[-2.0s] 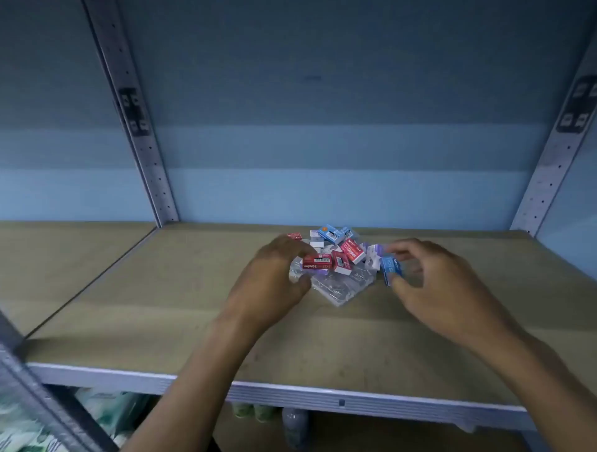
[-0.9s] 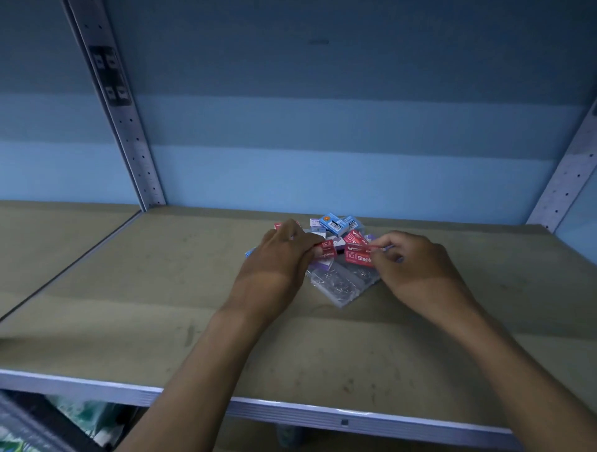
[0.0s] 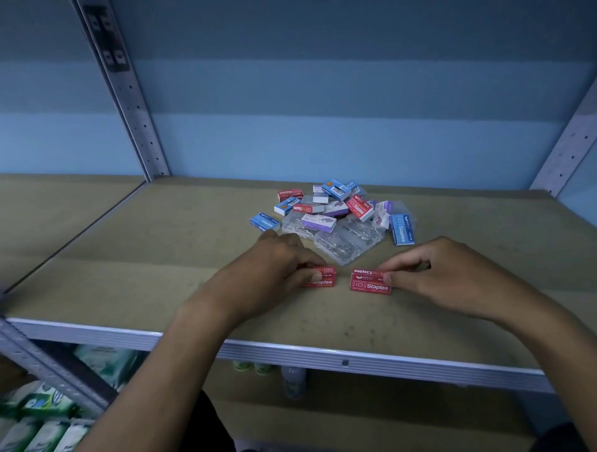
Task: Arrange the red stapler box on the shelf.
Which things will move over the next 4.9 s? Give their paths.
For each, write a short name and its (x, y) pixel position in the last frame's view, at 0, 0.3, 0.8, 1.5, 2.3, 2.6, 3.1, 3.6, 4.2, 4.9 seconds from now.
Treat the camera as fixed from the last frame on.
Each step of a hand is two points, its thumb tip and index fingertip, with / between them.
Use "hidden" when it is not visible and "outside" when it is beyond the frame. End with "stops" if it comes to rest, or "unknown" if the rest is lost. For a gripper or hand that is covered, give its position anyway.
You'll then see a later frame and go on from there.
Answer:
red staples box: (320, 277) (319, 277) (321, 277) (423, 296) (491, 325) (497, 327) (465, 324) stops
red staples box: (371, 281) (373, 284) (376, 283) (522, 315) outside outside (567, 330) stops
clear paper clip box: (361, 233) (361, 233) (361, 233) (361, 233) (361, 233) (361, 233) (361, 233) (361, 233) (372, 239) (376, 244)
left hand: (321, 271)/(332, 264) (317, 277)/(328, 251) (323, 272)/(334, 264) (418, 289)/(427, 282) (484, 321)/(497, 312) (493, 316)/(492, 298) (365, 263)/(359, 238) (353, 257)/(343, 232) (355, 256)/(344, 236) (347, 240)/(328, 233)
right hand: (380, 271)/(372, 273) (373, 264)/(367, 260) (369, 277)/(361, 273) (477, 299)/(478, 300) (528, 324)/(532, 326) (540, 318)/(519, 292) (414, 259)/(404, 240) (373, 244)/(358, 222) (370, 251)/(368, 241) (389, 233)/(381, 234)

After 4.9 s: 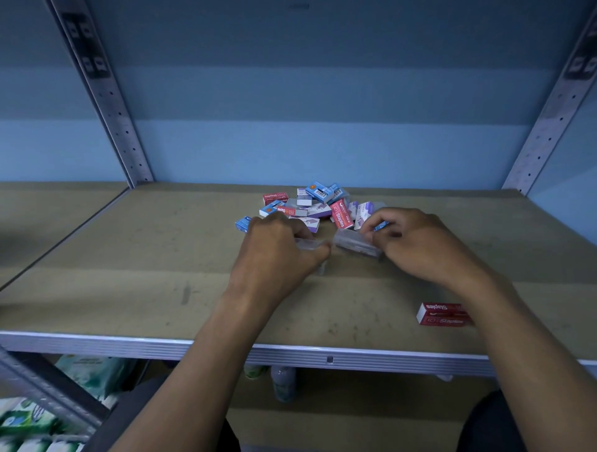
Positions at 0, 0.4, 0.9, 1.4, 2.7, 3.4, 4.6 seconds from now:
clear paper clip box: (313, 254) (312, 255) (305, 253) (252, 253) (177, 297) (152, 286) (152, 286)
clear paper clip box: (357, 243) (361, 250) (361, 250) (329, 261) (242, 302) stops
left hand: (329, 240)/(311, 235) (331, 236)/(310, 236) (302, 250)/(314, 230) (248, 247)/(263, 227) (172, 280)/(192, 248) (289, 237)/(297, 213) (321, 228)/(318, 210)
right hand: (369, 233)/(361, 234) (375, 229)/(363, 234) (367, 238)/(361, 233) (335, 251)/(328, 242) (245, 287)/(240, 262) (352, 237)/(347, 202) (371, 218)/(363, 195)

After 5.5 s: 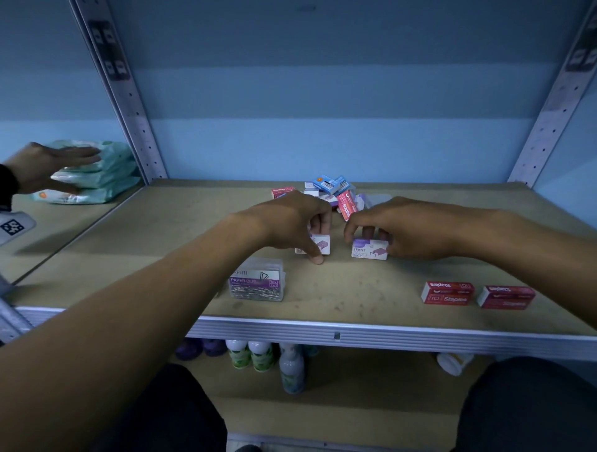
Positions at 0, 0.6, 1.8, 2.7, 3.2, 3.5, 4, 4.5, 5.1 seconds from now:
purple and white staples box: (316, 245) (314, 248) (327, 285) stops
purple and white staples box: (370, 249) (367, 250) (385, 291) stops
red staples box: (295, 203) (295, 203) (295, 203) (295, 203) (299, 204) (299, 204) (302, 211) (299, 237) (302, 255)
red staples box: (347, 205) (347, 205) (347, 205) (347, 205) (344, 201) (345, 204) (350, 207) (350, 234) (352, 252)
left hand: (323, 260)/(322, 232) (323, 249)/(319, 240) (341, 286)/(335, 273) (308, 220)/(297, 189) (308, 209)/(296, 196) (308, 206)/(297, 198) (312, 190)/(293, 201) (319, 217)/(279, 224) (324, 233)/(292, 235)
right hand: (375, 249)/(350, 241) (370, 244)/(353, 238) (385, 286)/(367, 276) (347, 216)/(348, 184) (342, 210)/(342, 189) (341, 209)/(343, 192) (352, 209)/(337, 196) (357, 225)/(330, 206) (362, 243)/(334, 232)

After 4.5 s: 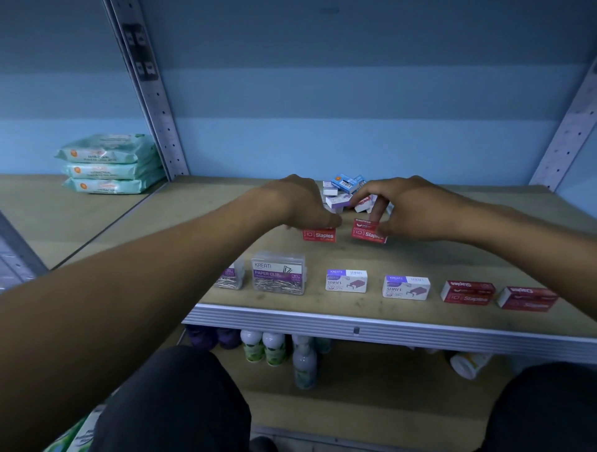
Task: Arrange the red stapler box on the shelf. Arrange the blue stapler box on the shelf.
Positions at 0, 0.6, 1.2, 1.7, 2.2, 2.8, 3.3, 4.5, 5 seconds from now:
red staples box: (319, 234) (322, 252) (322, 250) (325, 248) (380, 247) (444, 262) (452, 267) stops
red staples box: (369, 232) (371, 251) (371, 251) (376, 251) (438, 249) (500, 268) (507, 274) (500, 272) (500, 272)
left hand: (339, 215)/(300, 220) (344, 230)/(313, 231) (344, 234)/(328, 229) (327, 236)/(342, 237) (380, 234)/(396, 219) (446, 250)/(457, 239) (461, 256)/(467, 250) (358, 218)/(359, 208) (359, 188)/(351, 170)
right hand: (376, 223)/(351, 204) (381, 242)/(354, 229) (368, 244)/(359, 236) (380, 236)/(363, 242) (440, 237)/(423, 238) (500, 256)/(481, 255) (506, 263)/(488, 261) (429, 231)/(418, 208) (404, 219)/(406, 191)

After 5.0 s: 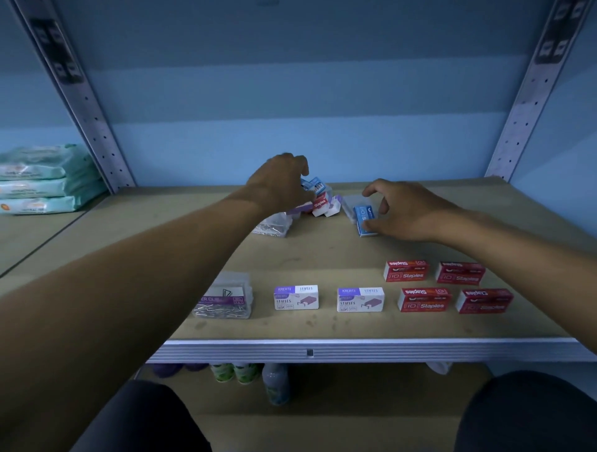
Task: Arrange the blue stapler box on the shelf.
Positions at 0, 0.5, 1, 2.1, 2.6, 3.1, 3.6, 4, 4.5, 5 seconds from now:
blue staples box: (308, 184) (307, 185) hidden (306, 256) (303, 258) (307, 252) (403, 229) (496, 251) (539, 291) (547, 299)
blue staples box: (366, 220) (364, 219) (360, 222) (360, 258) (361, 258) (371, 250) (476, 238) (584, 268) outside outside
left hand: (314, 192)/(304, 172) (315, 193)/(297, 176) (322, 186)/(296, 183) (333, 253)/(305, 249) (327, 255)/(305, 244) (313, 256)/(320, 244) (414, 222)/(418, 213) (512, 249)/(514, 234) (568, 293)/(563, 275) (584, 301)/(573, 278)
right hand: (361, 222)/(363, 192) (353, 224)/(363, 200) (358, 225)/(353, 209) (362, 256)/(344, 245) (359, 247)/(347, 244) (369, 240)/(358, 235) (466, 230)/(453, 221) (563, 259)/(552, 247) outside outside

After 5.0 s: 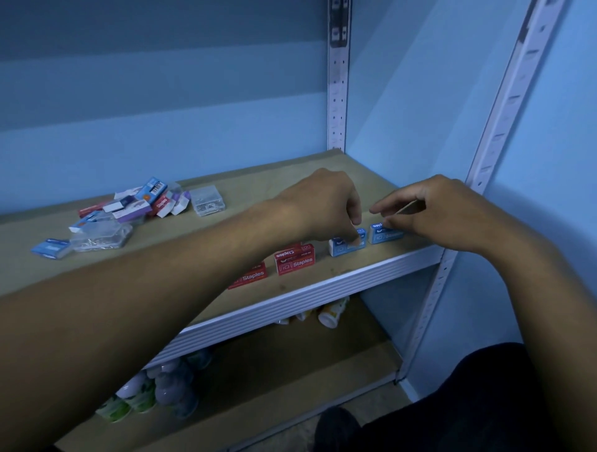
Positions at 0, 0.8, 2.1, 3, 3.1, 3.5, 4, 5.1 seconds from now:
blue staples box: (348, 242) (336, 247) stops
blue staples box: hidden hidden (116, 197) (99, 197) (95, 197) (96, 213) (107, 249) (104, 252)
blue staples box: (148, 189) hidden (146, 189) (139, 192) (134, 189) (153, 192) (181, 229) (179, 240)
left hand: (361, 237)/(356, 222) (175, 209)/(170, 215) (126, 199)/(121, 191) (94, 202)/(101, 190) (89, 204)/(97, 188) (87, 213)/(97, 206) (99, 228)/(104, 238) (113, 256)/(121, 242)
right hand: (382, 222)/(373, 213) (229, 200)/(218, 198) (159, 189)/(137, 181) (144, 202)/(131, 194) (137, 196)/(128, 189) (139, 185)/(154, 200) (168, 220)/(184, 230) (168, 236)/(166, 235)

